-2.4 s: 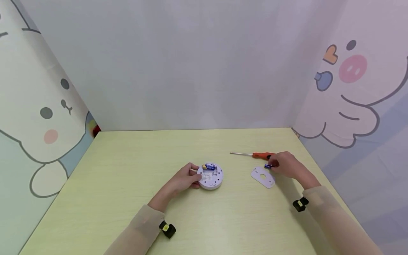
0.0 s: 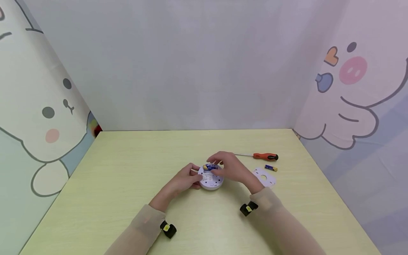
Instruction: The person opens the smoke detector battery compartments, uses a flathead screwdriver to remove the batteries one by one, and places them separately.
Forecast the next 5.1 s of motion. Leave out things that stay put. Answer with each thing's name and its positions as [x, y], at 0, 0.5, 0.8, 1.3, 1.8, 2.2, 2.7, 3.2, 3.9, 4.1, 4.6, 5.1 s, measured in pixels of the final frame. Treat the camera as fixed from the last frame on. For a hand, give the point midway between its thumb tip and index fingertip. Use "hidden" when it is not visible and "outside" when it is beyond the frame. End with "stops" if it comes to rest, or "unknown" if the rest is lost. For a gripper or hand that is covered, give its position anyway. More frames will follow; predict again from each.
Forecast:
blue and yellow battery: [210, 168] [210, 168] [210, 168] [210, 168] [209, 168] [210, 166] [219, 162] [235, 160] [264, 163] [268, 165] [273, 169] [272, 172]
right hand: [209, 169] [207, 170] [207, 170] [206, 170] [207, 170] [208, 168] [217, 165] [234, 162] [266, 165] [270, 169] [274, 173] [273, 175]

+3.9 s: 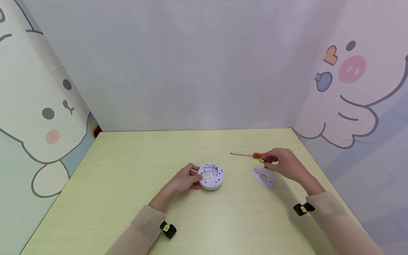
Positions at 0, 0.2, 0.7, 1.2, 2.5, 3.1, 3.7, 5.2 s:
blue and yellow battery: [265, 162] [269, 165] [273, 169] stops
right hand: [266, 164] [271, 168] [274, 173] [273, 174] [272, 170] [269, 175] [265, 179] [261, 178]

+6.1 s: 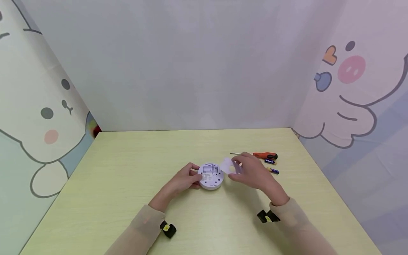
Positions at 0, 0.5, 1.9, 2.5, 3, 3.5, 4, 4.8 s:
white cover plate: [230, 168] [224, 167] [223, 167] [222, 167] [221, 168] [220, 171] [219, 171] [211, 171]
left hand: [202, 175] [202, 174] [202, 164] [202, 168] [200, 171] [200, 174] stops
right hand: [231, 171] [225, 171] [224, 170] [224, 171] [222, 172] [221, 175] [219, 175] [211, 174]

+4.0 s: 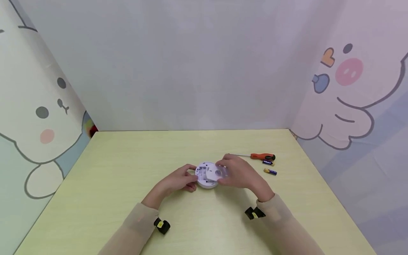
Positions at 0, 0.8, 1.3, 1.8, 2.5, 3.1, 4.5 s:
white cover plate: [217, 172] [209, 172] stops
right hand: [217, 176] [209, 175] [207, 177] [206, 176] [205, 176] [210, 171] [213, 177]

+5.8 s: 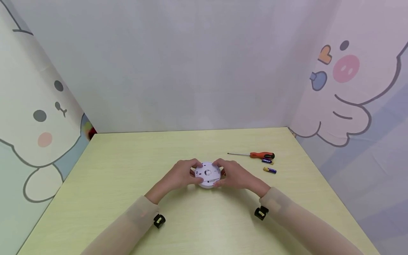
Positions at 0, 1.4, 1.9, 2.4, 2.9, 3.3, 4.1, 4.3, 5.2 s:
round white smoke detector: [208, 175] [207, 175] [208, 175] [208, 175] [208, 175] [208, 174] [208, 170] [209, 168] [208, 164]
left hand: [203, 176] [203, 175] [200, 172] [197, 176] [198, 179] [200, 180] [200, 177] [200, 173] [198, 163]
right hand: [213, 178] [213, 177] [218, 174] [220, 177] [218, 178] [217, 179] [219, 173] [220, 171] [217, 163]

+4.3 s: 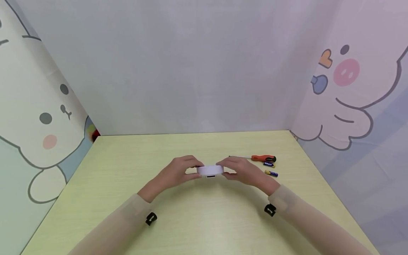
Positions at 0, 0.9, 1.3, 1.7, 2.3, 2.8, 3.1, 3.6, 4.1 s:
round white smoke detector: [210, 171] [209, 166] [208, 169] [207, 170] [205, 173] [205, 175] stops
left hand: [202, 176] [199, 165] [198, 164] [196, 166] [195, 171] [196, 172] [196, 175] stops
right hand: [221, 174] [219, 166] [217, 165] [217, 166] [214, 168] [215, 171] stops

